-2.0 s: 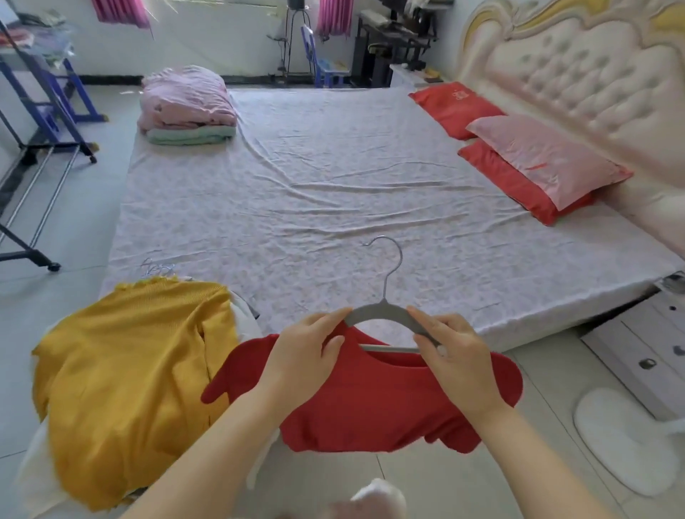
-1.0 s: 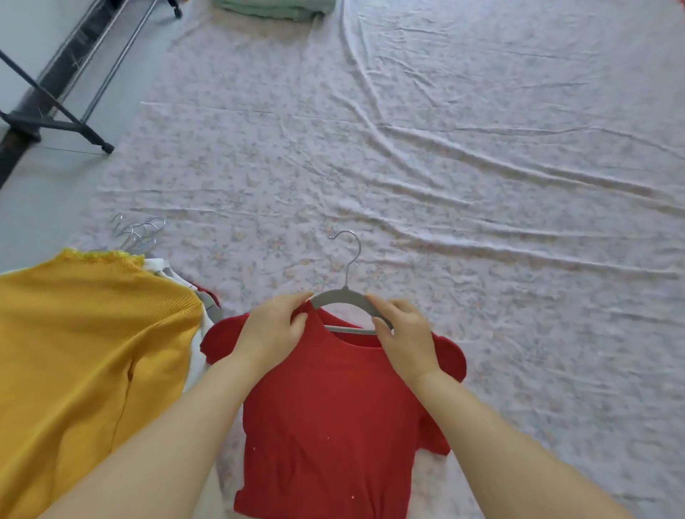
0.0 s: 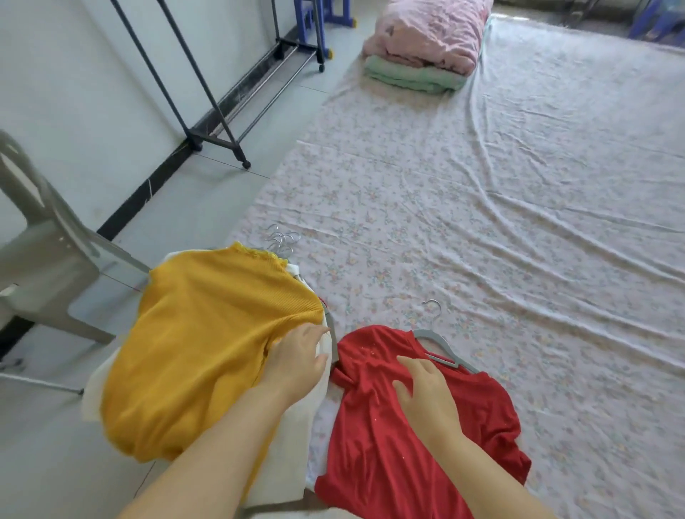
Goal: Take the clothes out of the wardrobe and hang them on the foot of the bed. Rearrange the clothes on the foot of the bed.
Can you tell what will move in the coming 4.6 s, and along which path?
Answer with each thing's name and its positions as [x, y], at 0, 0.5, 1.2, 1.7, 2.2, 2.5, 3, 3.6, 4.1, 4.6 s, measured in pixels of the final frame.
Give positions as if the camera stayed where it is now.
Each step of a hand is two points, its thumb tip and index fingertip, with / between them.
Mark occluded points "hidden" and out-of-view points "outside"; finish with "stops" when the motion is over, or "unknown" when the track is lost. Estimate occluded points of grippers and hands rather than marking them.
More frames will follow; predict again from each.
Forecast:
yellow ribbed sweater on hanger: [209, 348] [209, 348] [222, 339] [204, 315] [227, 371] outside outside outside outside outside
left hand: [325, 347]/[328, 321] [226, 281]/[230, 260] [207, 279]/[212, 263] [203, 255]/[203, 228] [241, 301]/[252, 264] [347, 436]/[362, 390] outside outside outside [620, 416]/[615, 383]
right hand: [395, 378]/[396, 353] [279, 291]/[287, 277] [267, 277]/[281, 261] [252, 279]/[263, 254] [292, 345]/[311, 312] outside/[474, 498] outside outside outside outside

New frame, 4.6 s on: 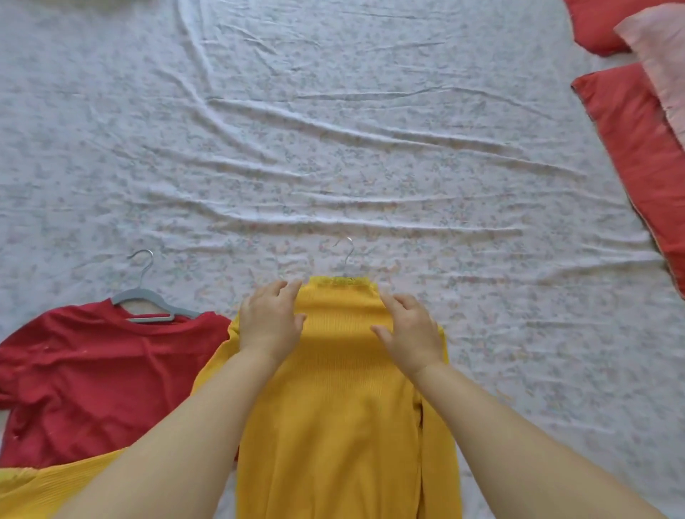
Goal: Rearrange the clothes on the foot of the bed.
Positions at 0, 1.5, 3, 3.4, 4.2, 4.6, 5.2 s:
yellow ribbed sweater on hanger: [340, 407] [317, 430] [335, 430] [328, 429] stops
plain white collared shirt on hanger: [4, 322] [4, 322] [4, 322] [4, 322] [4, 322] [4, 322] outside
left hand: [303, 306]/[296, 272] outside outside outside outside outside outside
right hand: [373, 318]/[381, 283] outside/[53, 471] outside outside outside outside outside

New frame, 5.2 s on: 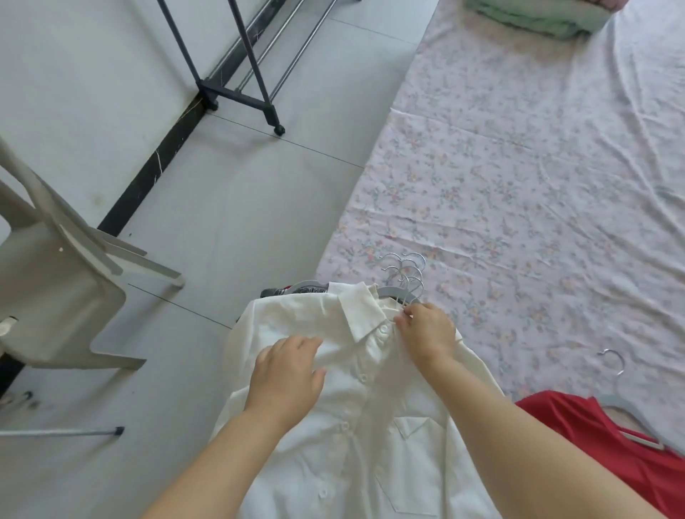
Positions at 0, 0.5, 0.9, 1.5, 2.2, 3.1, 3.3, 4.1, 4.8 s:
plain white collared shirt on hanger: [353, 417] [372, 479] outside outside hidden hidden hidden outside outside
left hand: [322, 355]/[321, 325] [376, 392]/[384, 343] outside unknown
right hand: [405, 310]/[405, 314] [429, 426]/[432, 426] outside unknown

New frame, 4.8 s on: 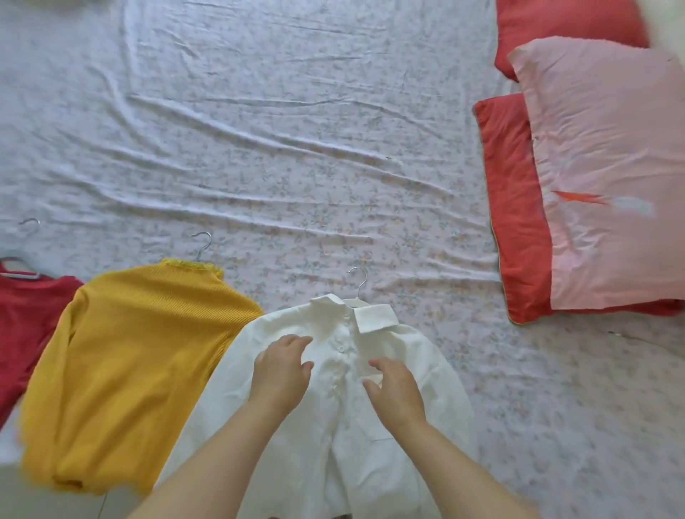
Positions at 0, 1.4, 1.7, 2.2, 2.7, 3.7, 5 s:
left hand: [310, 354]/[309, 328] outside outside outside outside outside outside
right hand: [365, 375]/[369, 356] outside outside outside outside outside outside

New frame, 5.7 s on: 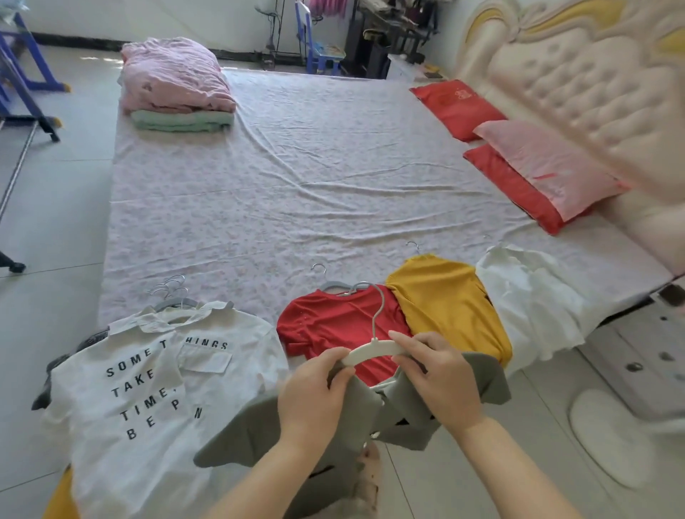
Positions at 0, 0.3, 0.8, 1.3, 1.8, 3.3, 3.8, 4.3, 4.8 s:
olive buttoned shirt on hanger: [359, 428] [395, 369] [363, 333] [357, 333] stops
white lettered shirt on hanger: [161, 401] [161, 401] [161, 401] [161, 401] [161, 401] [187, 350] [232, 376] [347, 483] outside
left hand: [348, 363]/[353, 347] [380, 303]/[383, 292] [342, 263]/[332, 253] [316, 299]/[302, 289] [222, 313]/[211, 301] [178, 305]/[179, 288] [228, 320]/[231, 302] [348, 386]/[376, 362] [593, 447]/[624, 432]
right hand: [394, 359]/[391, 331] [413, 301]/[408, 280] [365, 254]/[358, 245] [350, 297]/[343, 289] [270, 302]/[265, 296] [195, 303]/[194, 292] [258, 324]/[255, 298] [413, 396]/[412, 368] [668, 470]/[682, 448]

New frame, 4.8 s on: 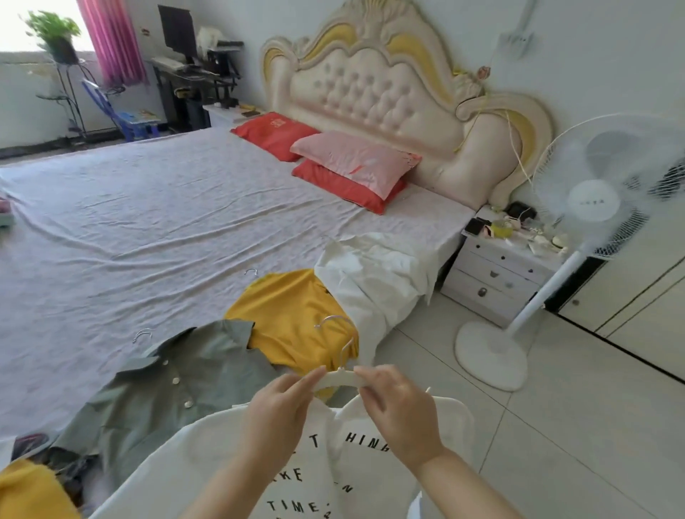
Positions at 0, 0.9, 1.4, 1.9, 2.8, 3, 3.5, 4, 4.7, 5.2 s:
white lettered shirt on hanger: [332, 471] [446, 301] [445, 243] [415, 224] [375, 238] [374, 242] [369, 243] [369, 243] [369, 243] hidden
left hand: [309, 403]/[325, 375] [434, 256]/[438, 240] [428, 214]/[428, 202] [393, 198]/[391, 189] [345, 213]/[339, 208] [346, 218]/[338, 214] [345, 212]/[335, 210] [341, 250]/[326, 251] [306, 409]/[281, 421] outside
right hand: [362, 390]/[356, 367] [464, 253]/[459, 241] [449, 207]/[444, 199] [411, 189]/[405, 183] [356, 205]/[350, 206] [359, 211]/[353, 212] [363, 213]/[356, 213] [349, 233]/[339, 234] [296, 349]/[279, 353] [150, 442]/[127, 450]

